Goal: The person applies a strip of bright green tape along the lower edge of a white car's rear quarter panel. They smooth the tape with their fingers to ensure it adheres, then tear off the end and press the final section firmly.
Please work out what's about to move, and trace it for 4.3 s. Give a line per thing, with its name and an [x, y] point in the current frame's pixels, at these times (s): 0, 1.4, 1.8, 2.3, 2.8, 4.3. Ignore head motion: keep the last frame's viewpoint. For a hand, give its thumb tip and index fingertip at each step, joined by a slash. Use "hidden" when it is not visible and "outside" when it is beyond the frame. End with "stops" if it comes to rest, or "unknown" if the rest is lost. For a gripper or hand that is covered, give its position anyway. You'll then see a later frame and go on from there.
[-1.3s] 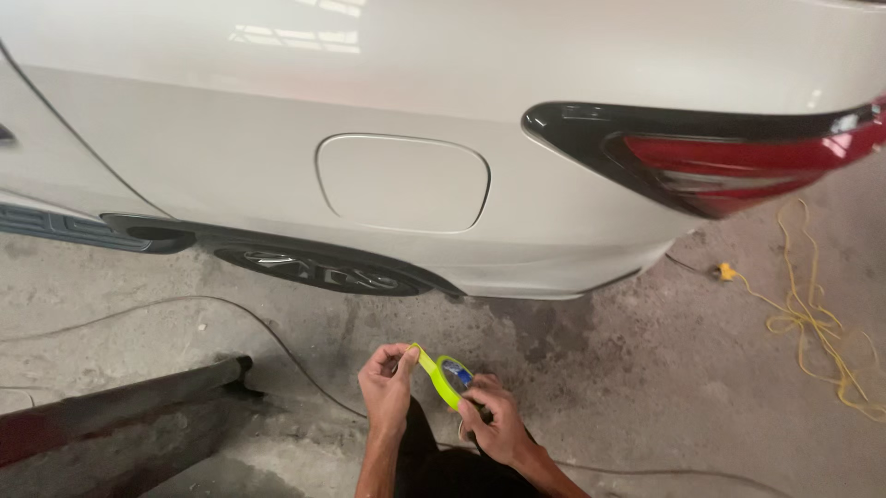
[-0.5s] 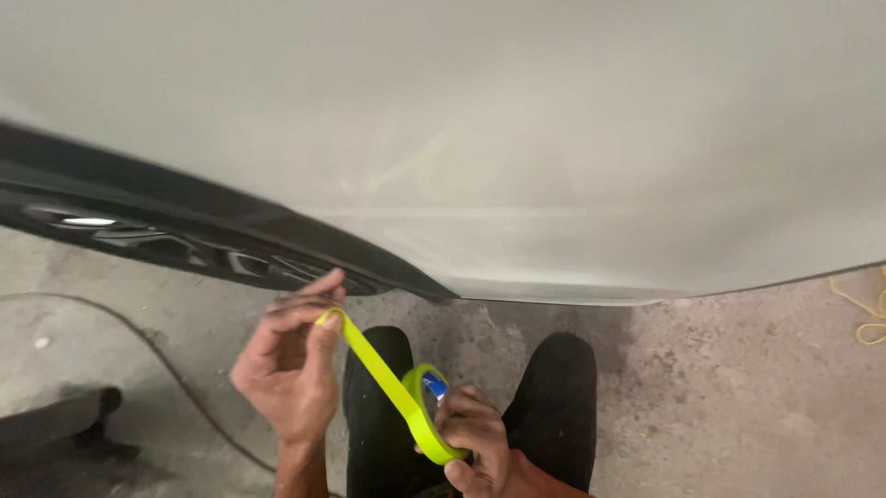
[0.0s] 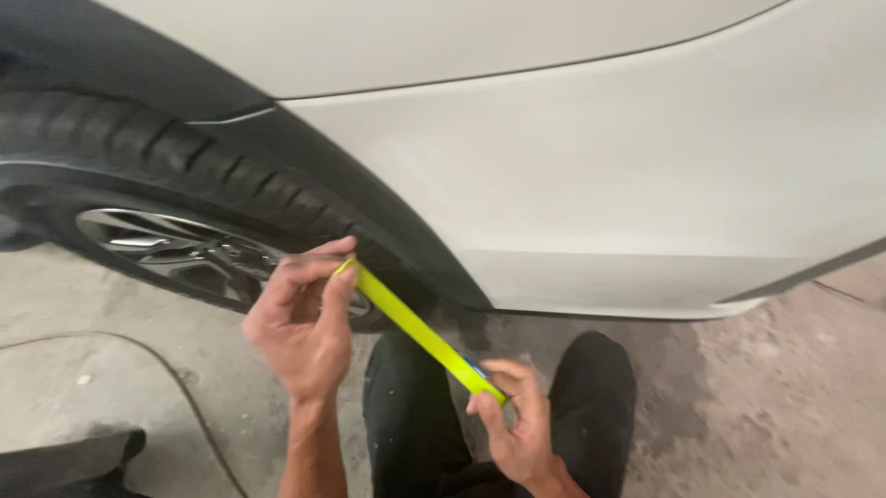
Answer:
roll of bright green tape: [479, 382] [517, 326] [524, 320] [508, 313] [508, 304] [494, 310]
left hand: [347, 267]/[341, 264] [242, 89]/[244, 108] [225, 89]/[226, 116] [176, 75]/[187, 96] [137, 42]/[149, 81] [139, 51]/[116, 56]
right hand: [483, 395]/[485, 372] [508, 341]/[524, 319] [514, 337]/[529, 317] [495, 328]/[513, 310] [494, 323]/[514, 304] [474, 317]/[469, 298]

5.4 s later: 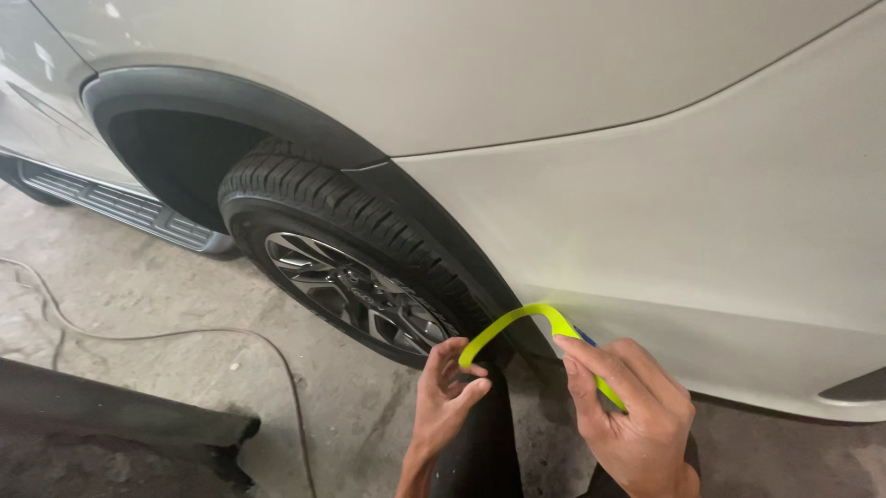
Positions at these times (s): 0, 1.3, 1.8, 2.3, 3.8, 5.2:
roll of bright green tape: [584, 357] [623, 383] [638, 432] [647, 431] [561, 342] [547, 311]
left hand: [485, 377]/[468, 345] [424, 277]/[384, 244] [499, 303]/[470, 233] [510, 380]/[503, 341] [353, 128]/[348, 137] [339, 118]/[327, 126]
right hand: [572, 351]/[569, 334] [601, 362]/[601, 343] [649, 444]/[636, 421] [646, 470]/[620, 431] [543, 326]/[541, 313] [534, 304]/[532, 292]

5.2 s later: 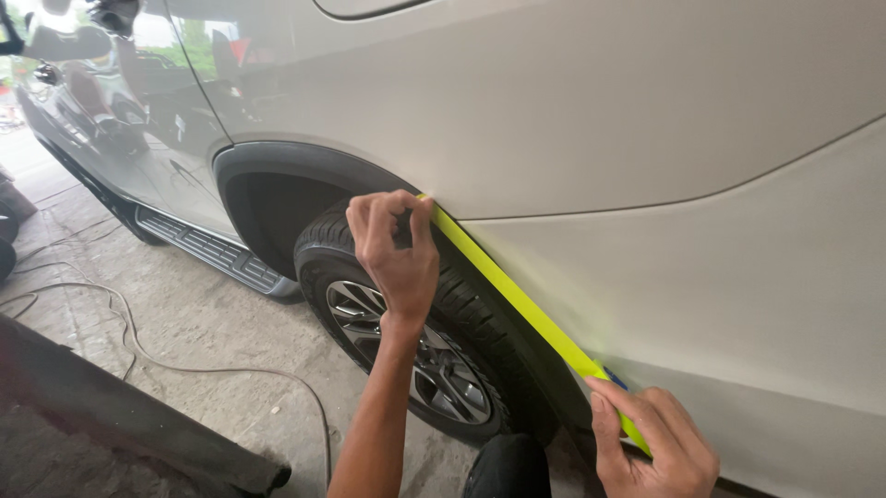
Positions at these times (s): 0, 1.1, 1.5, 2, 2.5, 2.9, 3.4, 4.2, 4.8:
roll of bright green tape: [616, 401] [619, 401] [603, 403] [613, 387] [599, 387] [597, 391] [583, 393] [581, 391] [575, 398]
left hand: [426, 198]/[416, 206] [411, 233]/[434, 200] [408, 242]/[440, 207] [406, 247]/[444, 217] [414, 254]/[457, 230] [427, 277]/[475, 252] [441, 296]/[488, 274] [411, 278]/[459, 253] [470, 338]/[520, 317]
right hand: [600, 391]/[598, 378] [600, 385]/[599, 372] [575, 388]/[564, 343] [599, 397]/[573, 340] [586, 406]/[560, 340] [583, 414]/[558, 337] [572, 417]/[550, 341] [567, 412]/[548, 338] [563, 415]/[543, 349]

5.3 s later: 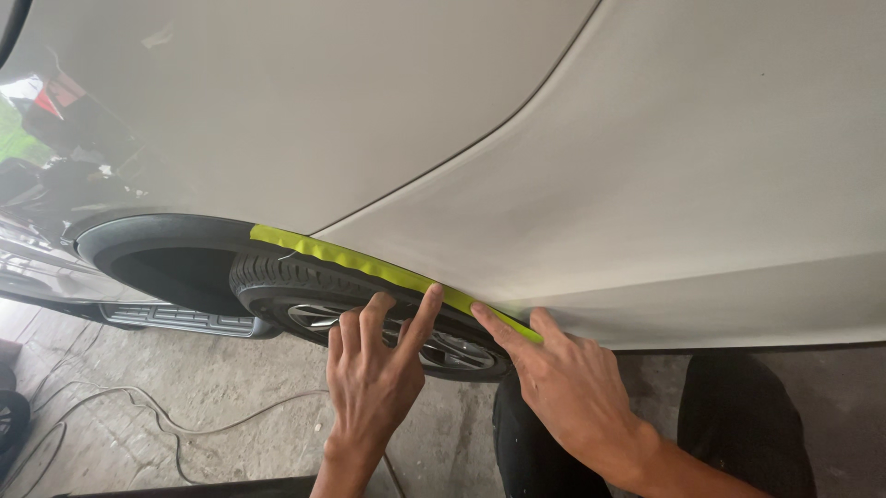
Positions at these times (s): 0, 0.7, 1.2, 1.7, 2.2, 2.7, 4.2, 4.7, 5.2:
roll of bright green tape: [523, 333] [522, 348] [524, 345] [538, 353] [544, 349] [549, 341] [602, 373] [614, 351] [620, 346]
left hand: [401, 321]/[435, 285] [426, 326]/[457, 291] [362, 283]/[383, 247] [317, 266]/[304, 232] [290, 197]/[280, 212] [292, 187]/[284, 202] [278, 192]/[282, 207] [278, 189]/[284, 206] [278, 184]/[272, 204]
right hand: [513, 350]/[475, 300] [506, 346]/[480, 298] [507, 328]/[487, 282] [513, 313]/[497, 274] [519, 303]/[508, 267] [532, 306]/[513, 266] [569, 365]/[528, 322] [590, 355]/[537, 305] [595, 349]/[543, 302]

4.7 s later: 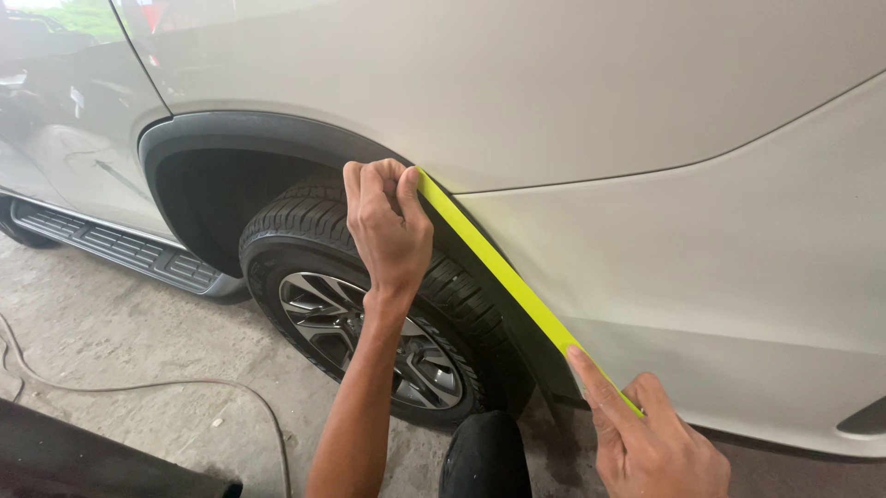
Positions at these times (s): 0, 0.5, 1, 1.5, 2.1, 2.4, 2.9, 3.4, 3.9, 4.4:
roll of bright green tape: [626, 403] [631, 400] [623, 390] [624, 388] [605, 388] [603, 389] [596, 388] [593, 376] [581, 375] [573, 372]
left hand: [409, 169]/[405, 184] [413, 166]/[401, 178] [412, 169]/[407, 174] [426, 213]/[439, 191] [419, 231]/[442, 197] [420, 235]/[445, 200] [412, 235]/[442, 203] [415, 247]/[447, 210] [429, 242]/[447, 212] [419, 257]/[455, 220]
right hand: [597, 404]/[575, 344] [602, 401]/[578, 344] [601, 387]/[579, 337] [599, 381]/[580, 334] [580, 381]/[564, 336] [579, 392]/[561, 338] [579, 398]/[554, 333] [573, 379]/[555, 329] [561, 382]/[544, 328] [557, 381]/[540, 329]

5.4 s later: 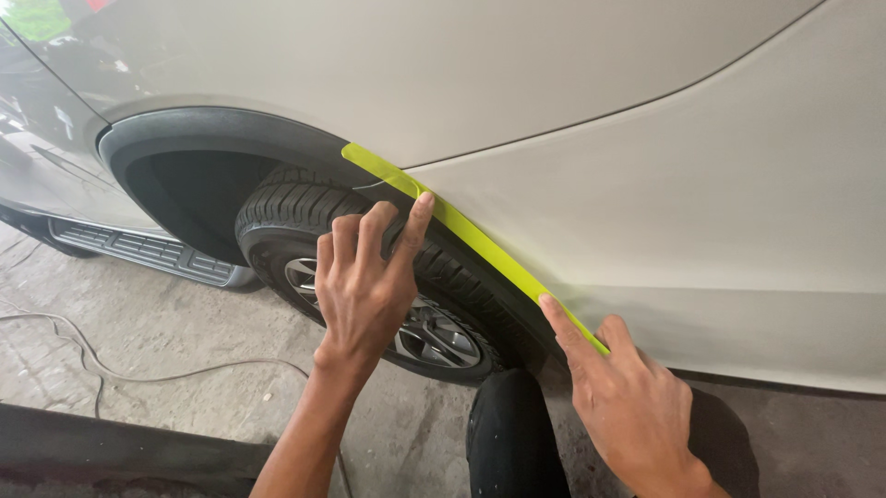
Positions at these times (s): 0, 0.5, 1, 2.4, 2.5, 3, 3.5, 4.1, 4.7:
roll of bright green tape: [592, 342] [600, 346] [597, 339] [580, 340] [579, 339] [586, 347] [590, 368] [594, 375] [597, 383]
left hand: [395, 237]/[428, 191] [402, 236]/[430, 189] [373, 219]/[412, 176] [404, 258]/[447, 209] [409, 262]/[453, 213] [417, 263]/[465, 218] [439, 267]/[465, 220] [441, 247]/[459, 222] [444, 243]/[459, 225]
right hand: [579, 351]/[549, 297] [584, 354]/[556, 297] [581, 347]/[555, 291] [564, 354]/[539, 292] [565, 354]/[539, 293] [572, 364]/[544, 296] [566, 376]/[541, 310] [564, 382]/[540, 315] [569, 394]/[537, 321]

